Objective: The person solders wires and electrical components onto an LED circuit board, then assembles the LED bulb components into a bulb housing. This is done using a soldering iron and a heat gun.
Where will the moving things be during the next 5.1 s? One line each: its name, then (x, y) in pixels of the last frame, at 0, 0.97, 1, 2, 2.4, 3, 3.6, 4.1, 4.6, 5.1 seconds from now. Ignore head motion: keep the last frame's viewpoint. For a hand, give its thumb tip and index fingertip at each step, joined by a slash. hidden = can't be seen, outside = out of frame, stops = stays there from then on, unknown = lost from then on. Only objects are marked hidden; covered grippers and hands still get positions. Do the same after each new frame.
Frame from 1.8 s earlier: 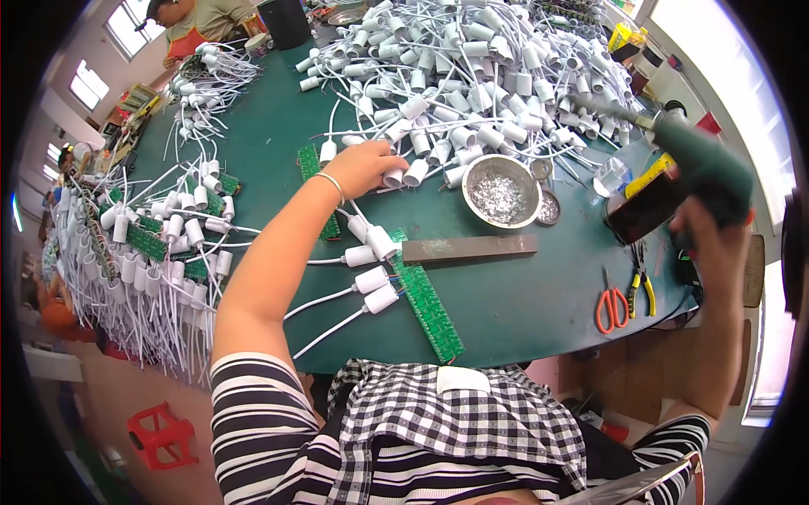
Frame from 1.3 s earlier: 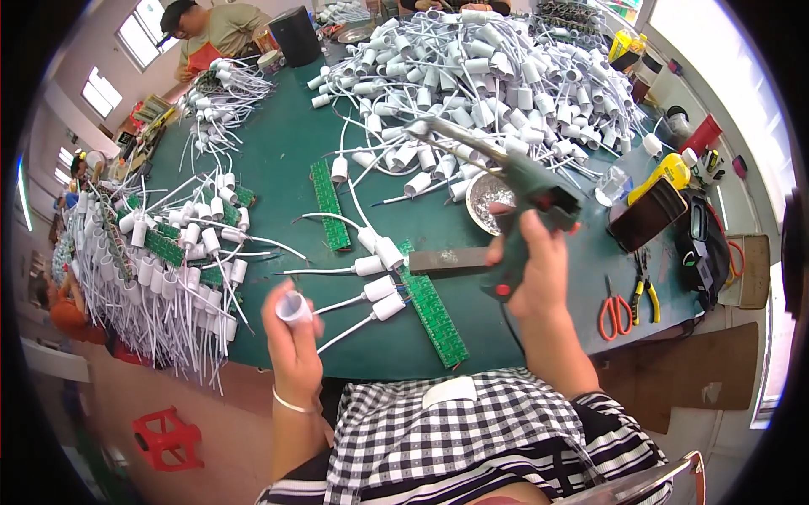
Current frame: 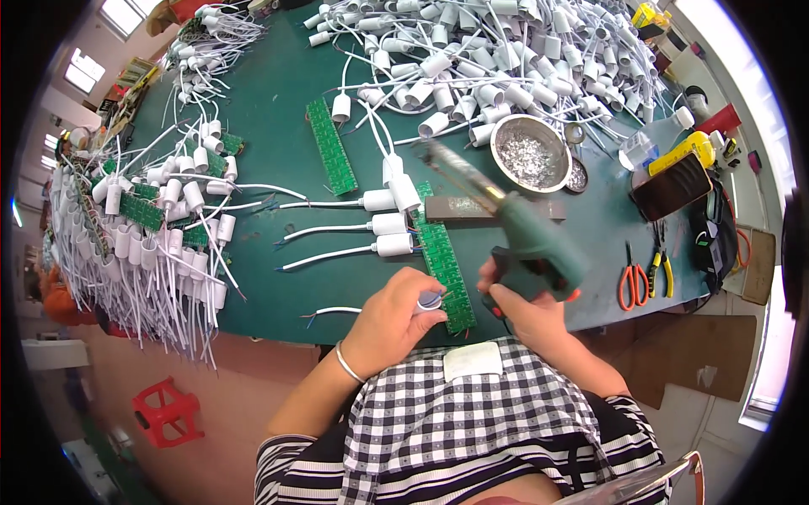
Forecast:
green soldering gun: (521, 222) (471, 239) (471, 239) (476, 243) (470, 238) (574, 314) (534, 325) (525, 326) (563, 293) (537, 275)
white lamp socket with cable: (425, 302) (440, 304) (439, 303) (434, 310) (422, 299) (405, 273) (407, 275) (409, 276) (410, 274) (405, 268)
left hand: (439, 310)/(431, 285) (452, 308)/(452, 288) (450, 309)/(450, 290) (449, 314)/(448, 302) (438, 295)/(435, 291) (413, 277)/(411, 271) (414, 275)/(414, 268) (415, 275)/(416, 268) (416, 270)/(414, 266) (415, 266)/(413, 262)
right hand: (492, 288)/(490, 258) (461, 298)/(465, 279) (460, 301)/(464, 282) (457, 304)/(457, 287) (460, 294)/(457, 272) (549, 337)/(543, 316) (523, 355)/(528, 325) (518, 352)/(521, 329) (552, 329)/(539, 299) (559, 305)/(515, 285)

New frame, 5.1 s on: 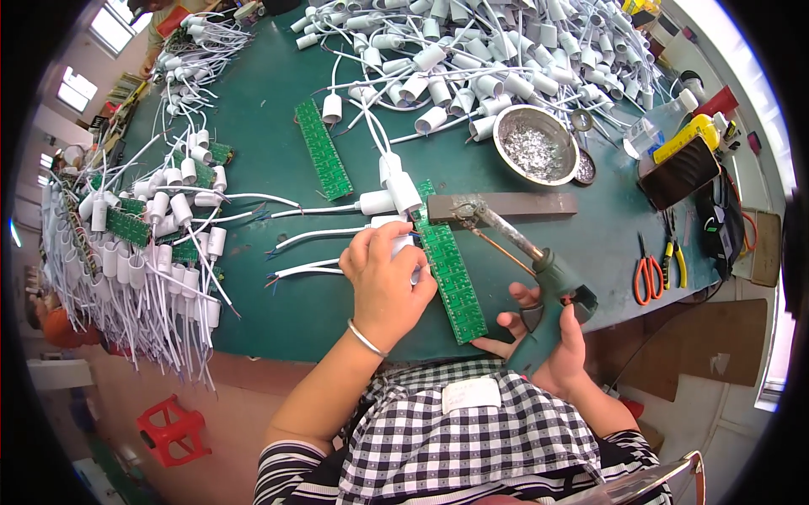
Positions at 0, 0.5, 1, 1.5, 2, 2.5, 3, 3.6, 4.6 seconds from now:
green soldering gun: (554, 274) (583, 268) (564, 337) (560, 335) (552, 333) (543, 333) (562, 325) (556, 329) (650, 263)
right hand: (579, 305)/(530, 286) (599, 305)/(557, 281) (552, 366)/(546, 335) (543, 367)/(540, 336) (541, 363)/(538, 338) (532, 365)/(532, 341) (545, 358)/(538, 342) (542, 363)/(537, 342) (632, 301)/(630, 259)

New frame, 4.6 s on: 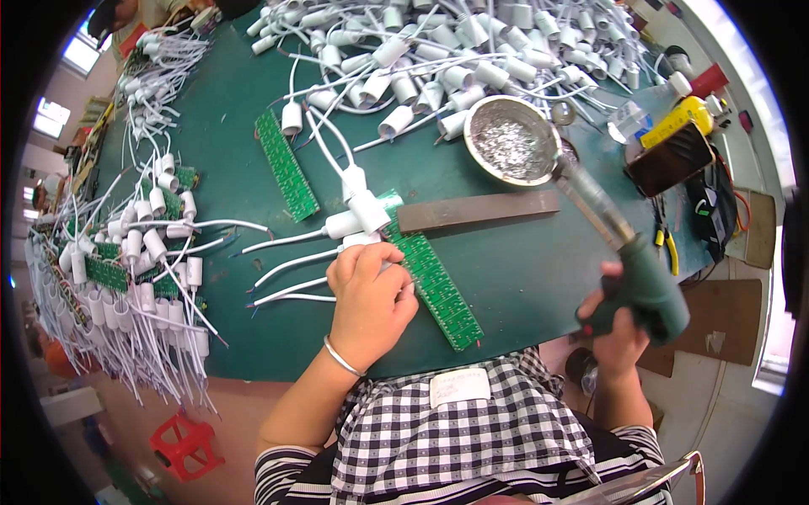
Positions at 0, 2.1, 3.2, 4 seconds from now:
green soldering gun: (641, 268) (650, 239) (545, 347) (549, 357)
left hand: (404, 290)/(403, 287) (209, 31)/outside (414, 307)/(413, 300) (416, 307)/(415, 300)
right hand: (620, 310)/(619, 261) (637, 276)/(631, 244) (533, 372)/(532, 344) (534, 360)/(531, 346)

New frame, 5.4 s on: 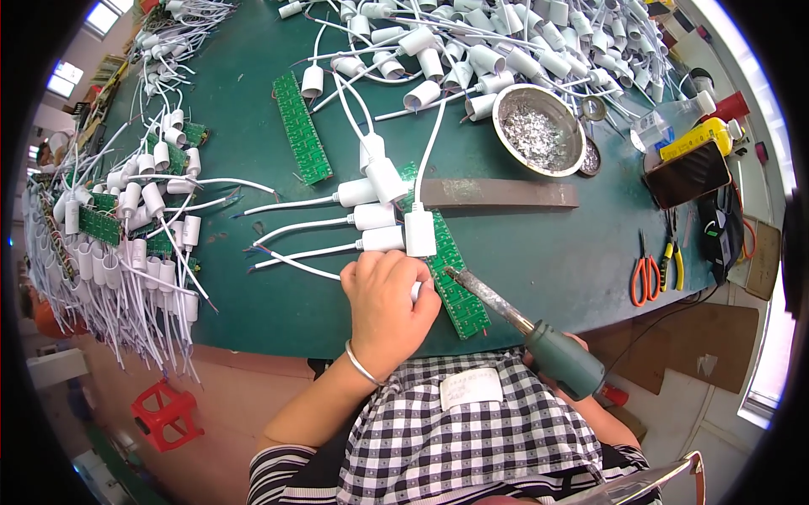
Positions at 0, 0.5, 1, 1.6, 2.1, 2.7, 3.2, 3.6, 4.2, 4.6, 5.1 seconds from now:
green soldering gun: (547, 345) (538, 343) (566, 339) (596, 307) (605, 311) (585, 321) (556, 345) (550, 342) (561, 346) (543, 346) (662, 267)
white lamp socket with cable: hidden hidden hidden hidden outside (412, 313) stops
left hand: (423, 285)/(422, 282) (423, 285)/(421, 282) (422, 284)/(420, 279) (390, 145)/(397, 128) outside (422, 313)/(424, 304) (425, 300)/(425, 294) stops
right hand: (528, 365)/(531, 338) (524, 372)/(525, 341) (541, 366)/(535, 344) (583, 338)/(567, 307) (594, 342)/(570, 312) (579, 359)/(562, 315) (540, 370)/(537, 356) (536, 368)/(532, 351) (539, 371)/(539, 349) (534, 376)/(533, 350) (639, 308)/(640, 264)

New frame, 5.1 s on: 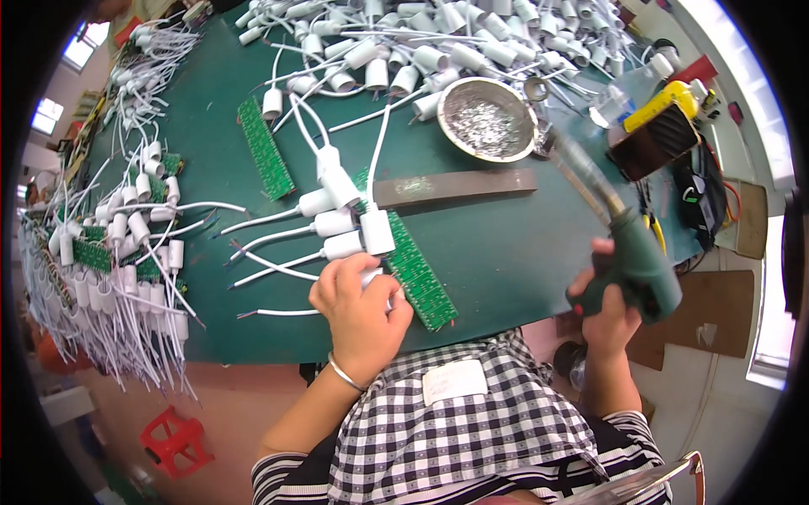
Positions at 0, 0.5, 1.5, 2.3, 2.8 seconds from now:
green soldering gun: (633, 240) (597, 257) (529, 332) (560, 314) (575, 298)
left hand: (395, 298)/(393, 293) (395, 297)/(393, 286) (394, 302)/(397, 299) (395, 303)/(398, 300) (378, 315)/(389, 304)
right hand: (613, 285)/(611, 239) (579, 297)/(576, 256) (517, 359)/(513, 339) (543, 349)/(533, 321) (560, 333)/(541, 301)

